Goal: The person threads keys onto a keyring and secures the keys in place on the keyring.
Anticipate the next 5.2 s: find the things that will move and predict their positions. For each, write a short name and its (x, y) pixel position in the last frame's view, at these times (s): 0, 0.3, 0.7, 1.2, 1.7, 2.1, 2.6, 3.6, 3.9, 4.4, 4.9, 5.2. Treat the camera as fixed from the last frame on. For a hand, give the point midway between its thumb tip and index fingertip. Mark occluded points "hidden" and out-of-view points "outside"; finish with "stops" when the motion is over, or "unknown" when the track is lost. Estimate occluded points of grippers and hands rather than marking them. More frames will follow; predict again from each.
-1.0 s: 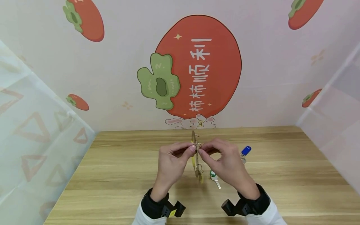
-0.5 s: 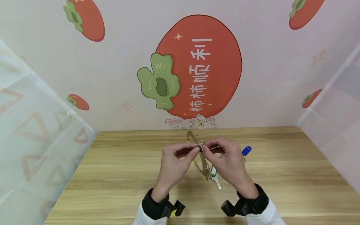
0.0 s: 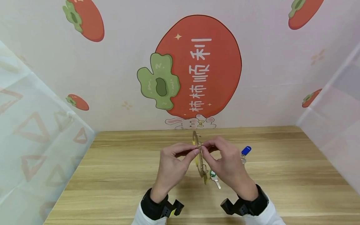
large metal keyring with yellow grip: (199, 156) (199, 155) (198, 155) (199, 155) (199, 159) (199, 158) (200, 159) (193, 161) stops
left hand: (197, 151) (197, 150) (198, 151) (197, 151) (198, 154) (199, 154) (197, 154) (191, 156) (192, 157) stops
right hand: (200, 149) (199, 149) (200, 149) (200, 150) (201, 149) (202, 150) (202, 151) (223, 142) (221, 147) (220, 150) (219, 147) (219, 143)

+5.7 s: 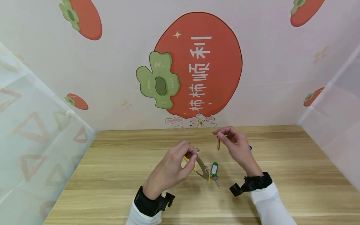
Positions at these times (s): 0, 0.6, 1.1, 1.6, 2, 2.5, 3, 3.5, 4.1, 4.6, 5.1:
key with red tag: (218, 142) (222, 147) (222, 147) (221, 149) (220, 151) (218, 153) (218, 154) (219, 150) (216, 154) (215, 158) (213, 158)
right hand: (216, 135) (214, 137) (212, 139) (212, 140) (211, 141) (208, 147) (208, 146) (213, 141) (208, 146) (204, 153) (202, 156)

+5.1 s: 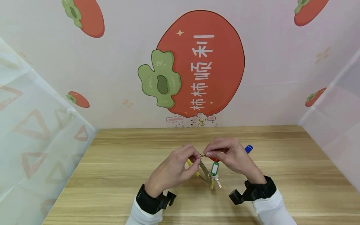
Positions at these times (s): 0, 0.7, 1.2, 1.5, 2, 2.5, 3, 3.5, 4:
large metal keyring with yellow grip: (199, 167) (200, 168) (201, 169) (201, 170) (200, 173) (200, 174) (200, 164) stops
key with red tag: (214, 157) (212, 159) (212, 159) (212, 161) (213, 164) (215, 158) (213, 157) (218, 164) (217, 161)
left hand: (196, 163) (196, 164) (196, 164) (197, 165) (196, 166) (197, 163) (197, 159) (199, 157) (201, 154)

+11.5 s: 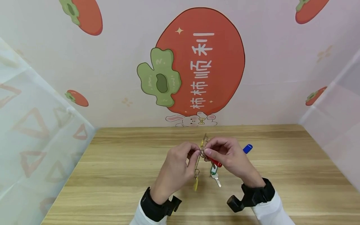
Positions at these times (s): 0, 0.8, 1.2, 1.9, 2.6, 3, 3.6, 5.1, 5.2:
large metal keyring with yellow grip: (200, 156) (201, 162) (201, 159) (201, 161) (200, 159) (198, 160) (198, 159) (209, 153) (209, 154)
key with red tag: (215, 162) (215, 160) (215, 160) (215, 160) (214, 160) (205, 156) (197, 162) (198, 171) (194, 169)
left hand: (198, 154) (198, 154) (198, 154) (199, 158) (198, 155) (195, 153) (194, 151) (181, 141) (187, 142)
right hand: (202, 152) (203, 151) (203, 150) (203, 152) (202, 151) (207, 149) (201, 152) (210, 146) (209, 148)

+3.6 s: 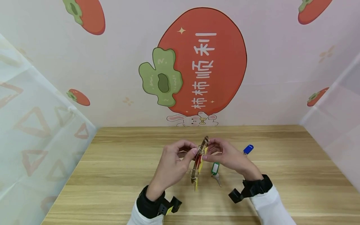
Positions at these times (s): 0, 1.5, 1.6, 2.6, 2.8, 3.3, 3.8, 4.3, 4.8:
large metal keyring with yellow grip: (199, 159) (211, 153) (211, 154) (201, 145) (198, 142) (196, 140) (196, 139) (190, 133) (191, 130)
key with red tag: (199, 162) (199, 171) (195, 169) (197, 169) (195, 170) (195, 169) (195, 170) (194, 162) (201, 157)
left hand: (195, 151) (183, 141) (189, 142) (181, 140) (177, 137) (175, 136) stops
right hand: (202, 152) (211, 146) (210, 148) (209, 145) (207, 150) (204, 153) (204, 155) (211, 143) (196, 154)

